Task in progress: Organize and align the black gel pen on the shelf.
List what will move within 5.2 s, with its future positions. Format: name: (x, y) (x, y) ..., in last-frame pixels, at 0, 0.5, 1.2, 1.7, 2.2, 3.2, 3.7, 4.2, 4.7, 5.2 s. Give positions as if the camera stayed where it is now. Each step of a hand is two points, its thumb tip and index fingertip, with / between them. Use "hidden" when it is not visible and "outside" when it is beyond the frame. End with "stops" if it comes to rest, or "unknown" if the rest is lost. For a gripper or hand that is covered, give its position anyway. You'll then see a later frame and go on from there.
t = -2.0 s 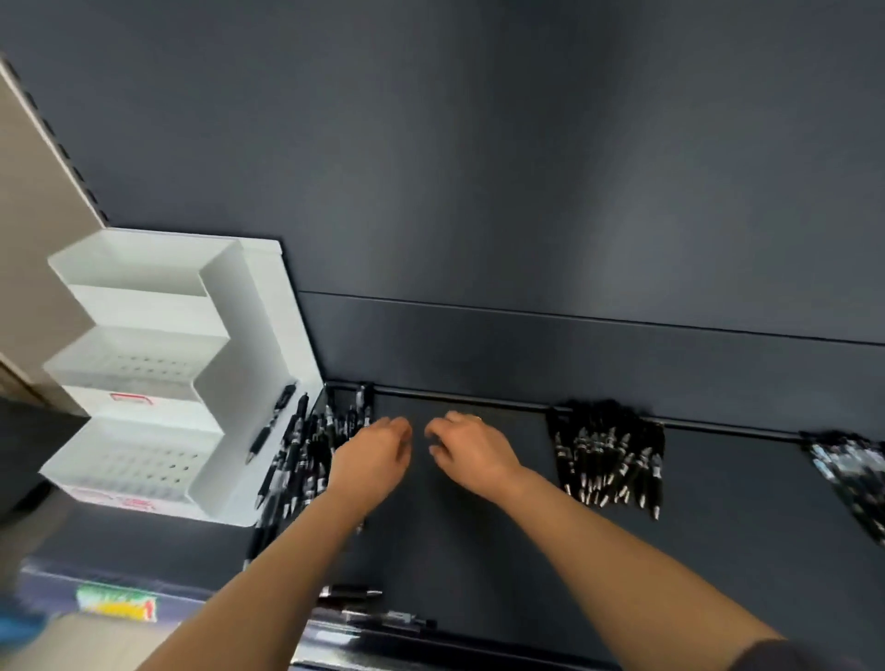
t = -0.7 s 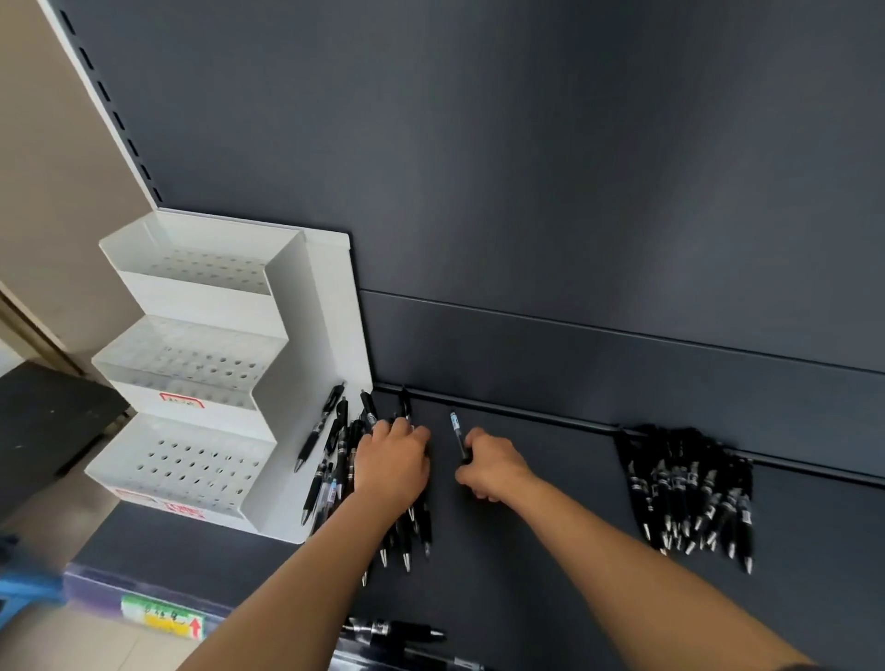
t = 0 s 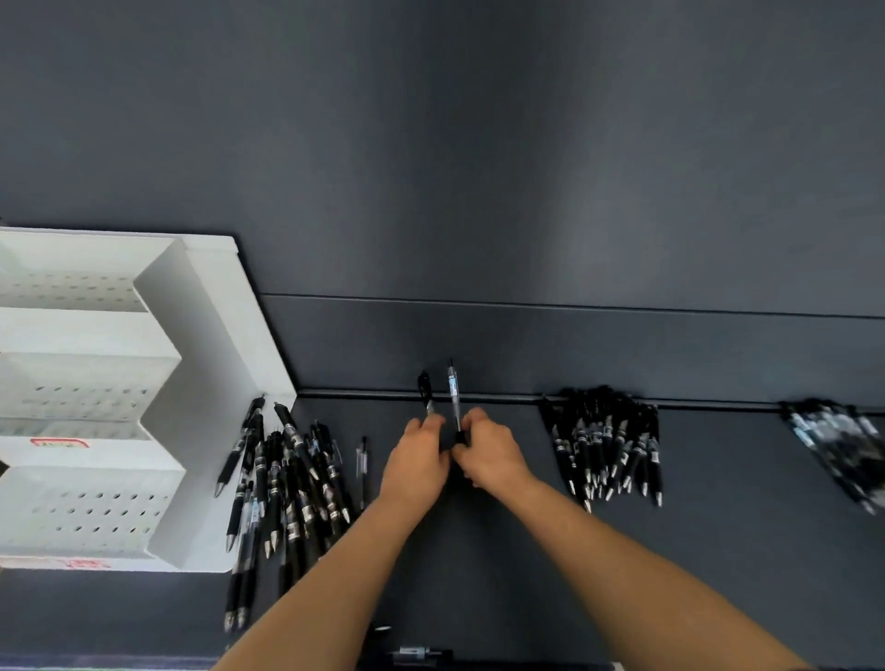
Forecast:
clear-barrel gel pen: (456, 410) (626, 410) (801, 439) (852, 471) hidden hidden hidden hidden hidden hidden
black gel pen: (429, 408) (591, 415) hidden hidden hidden hidden hidden hidden hidden hidden
black gel pen: hidden hidden hidden hidden hidden hidden (332, 481) (422, 453) (432, 453) (552, 416)
black gel pen: hidden hidden hidden hidden hidden hidden hidden hidden (412, 473) (509, 423)
left hand: (444, 446)/(443, 419) (613, 460)/(601, 431) (757, 458)/(738, 437) (793, 467)/(780, 456) (746, 438)/(735, 431) (350, 464)/(351, 467) (297, 495)/(301, 488) (377, 474)/(377, 467) (443, 494)/(422, 467) (510, 455)/(516, 436)
right hand: (456, 447)/(461, 434) (626, 451)/(624, 427) (818, 463)/(807, 448) (881, 476)/(872, 447) (787, 429)/(776, 411) (388, 465)/(390, 462) (326, 505)/(345, 501) (419, 477)/(435, 478) (433, 458)/(442, 462) (552, 428)/(558, 408)

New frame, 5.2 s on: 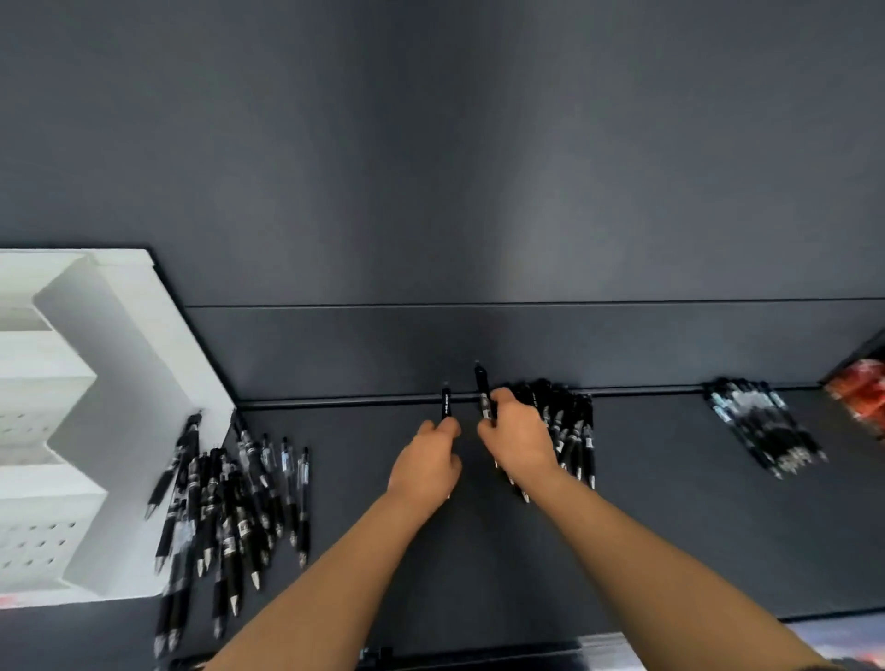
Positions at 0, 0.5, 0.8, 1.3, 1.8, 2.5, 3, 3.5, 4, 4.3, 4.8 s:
bunch of black gel pens: (559, 429) (559, 429) (559, 429) (541, 433) (469, 428) (444, 434) (445, 439) (438, 438) stops
pair of clear-barrel gel pens: hidden hidden hidden hidden hidden hidden hidden hidden (292, 490) (303, 485) (323, 480)
left hand: (448, 450)/(454, 432) (511, 438)/(509, 418) (509, 442)/(507, 421) (530, 427)/(490, 403) (464, 426)/(437, 397) (429, 432)/(401, 400) (429, 443)/(402, 413) (357, 451)/(359, 430) (256, 476)/(268, 458) (263, 467)/(271, 445) (243, 470)/(268, 457)
right hand: (487, 421)/(494, 401) (563, 421)/(557, 412) (564, 423)/(551, 419) (561, 408)/(590, 396) (484, 428)/(507, 394) (458, 421)/(478, 398) (473, 438)/(485, 413) (377, 444)/(375, 425) (278, 493)/(301, 474) (290, 490)/(296, 487) (311, 479)/(322, 467)

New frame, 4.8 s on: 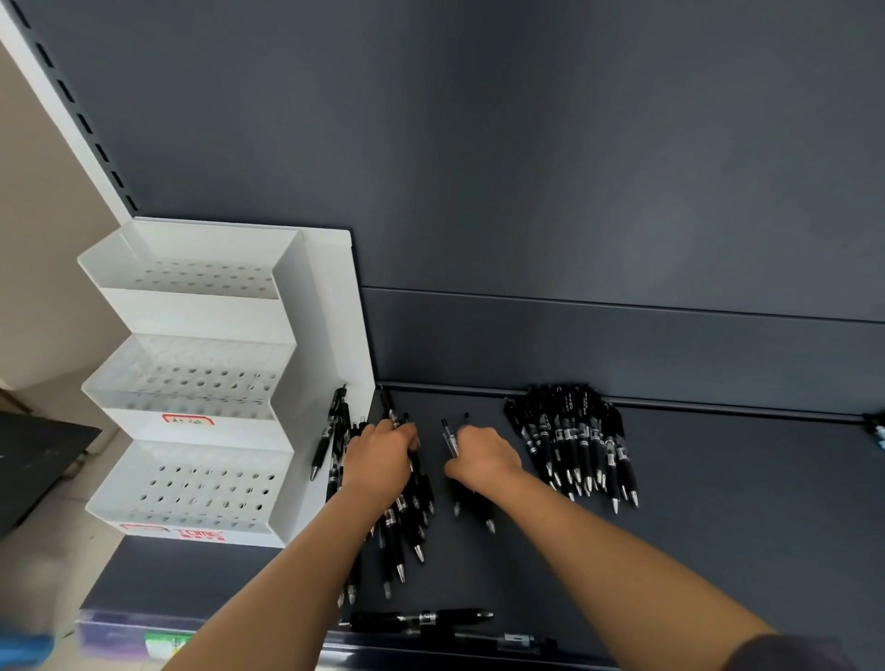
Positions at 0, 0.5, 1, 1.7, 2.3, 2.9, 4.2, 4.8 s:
pair of clear-barrel gel pens: (463, 466) (473, 466) (482, 452) (479, 457) (610, 426) (822, 460) outside hidden
black gel pen: hidden (408, 451) (447, 459) (451, 451) (552, 430) hidden hidden hidden
left hand: (392, 447)/(410, 437) (409, 452)/(413, 438) (457, 470)/(446, 453) (447, 463)/(433, 448) (555, 433)/(550, 414) (786, 462)/(773, 446) outside (718, 433)/(705, 430)
right hand: (453, 463)/(460, 454) (461, 452)/(466, 446) (486, 455)/(490, 433) (482, 461)/(485, 457) (602, 438)/(621, 448) (816, 460)/(820, 468) outside (741, 426)/(736, 421)

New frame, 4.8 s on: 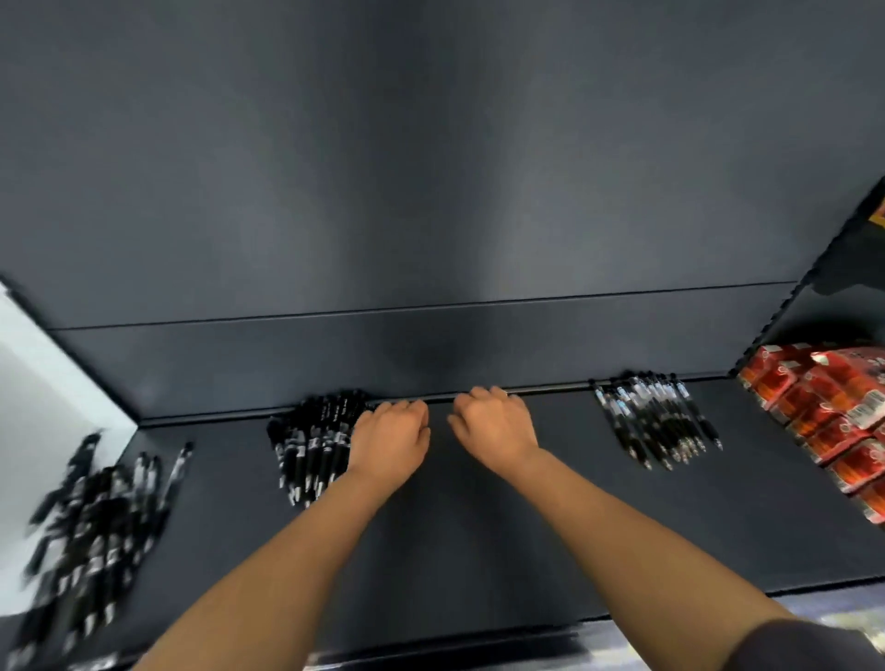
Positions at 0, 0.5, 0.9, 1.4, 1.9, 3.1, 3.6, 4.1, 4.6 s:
few clear-barrel gel pens: hidden hidden (156, 484) (177, 479) (156, 491) (274, 451) (318, 437) (495, 421) (565, 439)
left hand: (427, 419)/(421, 418) (187, 474)/(187, 465) (86, 526)/(93, 507) (119, 523)/(120, 496) (123, 540)/(102, 517) (236, 469)/(229, 468) (271, 454)/(272, 435) (425, 436)/(430, 422) (534, 464)/(537, 446)
right hand: (450, 410)/(460, 405) (216, 488)/(229, 478) (136, 529)/(149, 503) (189, 510)/(187, 489) (144, 514)/(178, 477) (265, 479)/(282, 458) (312, 463)/(323, 447) (496, 444)/(503, 431) (576, 451)/(581, 418)

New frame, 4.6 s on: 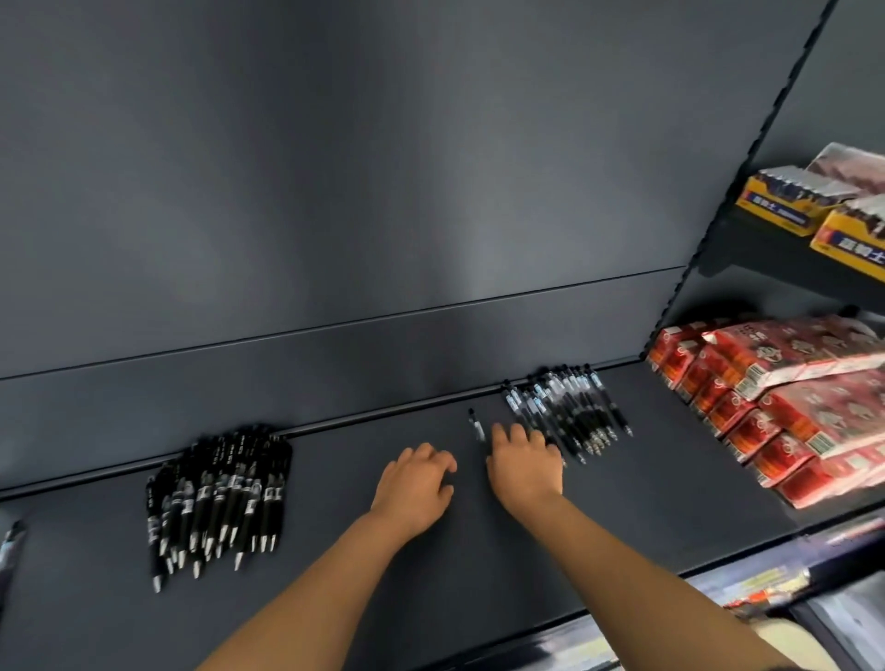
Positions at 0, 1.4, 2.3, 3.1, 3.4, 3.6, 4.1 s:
black gel pen: outside outside outside outside (40, 660) (51, 656) (107, 610)
clear-barrel gel pen: hidden hidden hidden outside (101, 644) (101, 651) (154, 579)
left hand: (451, 478)/(456, 458) (357, 456)/(355, 450) outside outside/(9, 669) (42, 616)/(48, 605) (48, 629)/(57, 605) (77, 607)/(125, 589)
right hand: (496, 457)/(501, 421) (386, 448)/(389, 429) outside outside (96, 606)/(110, 583) (97, 612)/(103, 598) (139, 517)/(148, 512)

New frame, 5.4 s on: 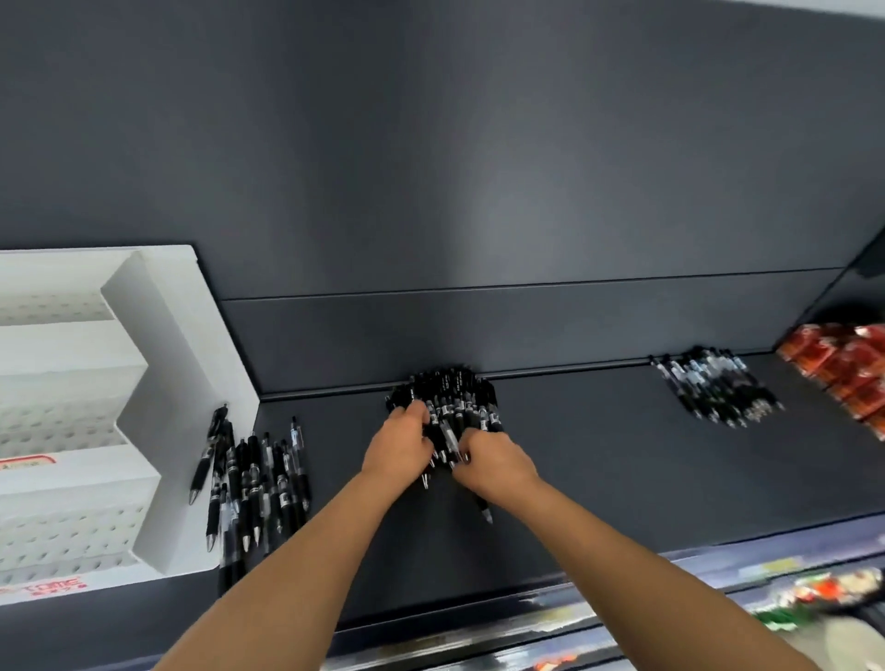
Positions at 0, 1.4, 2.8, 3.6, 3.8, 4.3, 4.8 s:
clear-barrel gel pen: (463, 468) (693, 389) hidden hidden hidden hidden hidden
clear-barrel gel pen: (300, 457) (300, 457) (300, 457) (348, 419) (377, 392) (469, 376) (456, 385)
black gel pen: hidden hidden hidden (297, 420) (339, 399) (421, 396) hidden
left hand: (419, 438)/(424, 420) (634, 380)/(633, 377) (257, 449)/(264, 448) (299, 417)/(289, 427) (337, 389)/(335, 392) (427, 381)/(419, 378) (424, 396)/(415, 387)
right hand: (462, 466)/(464, 459) (710, 385)/(693, 368) (304, 466)/(299, 474) (350, 430)/(339, 379) (380, 405)/(380, 363) (472, 387)/(466, 370) (461, 396)/(451, 376)

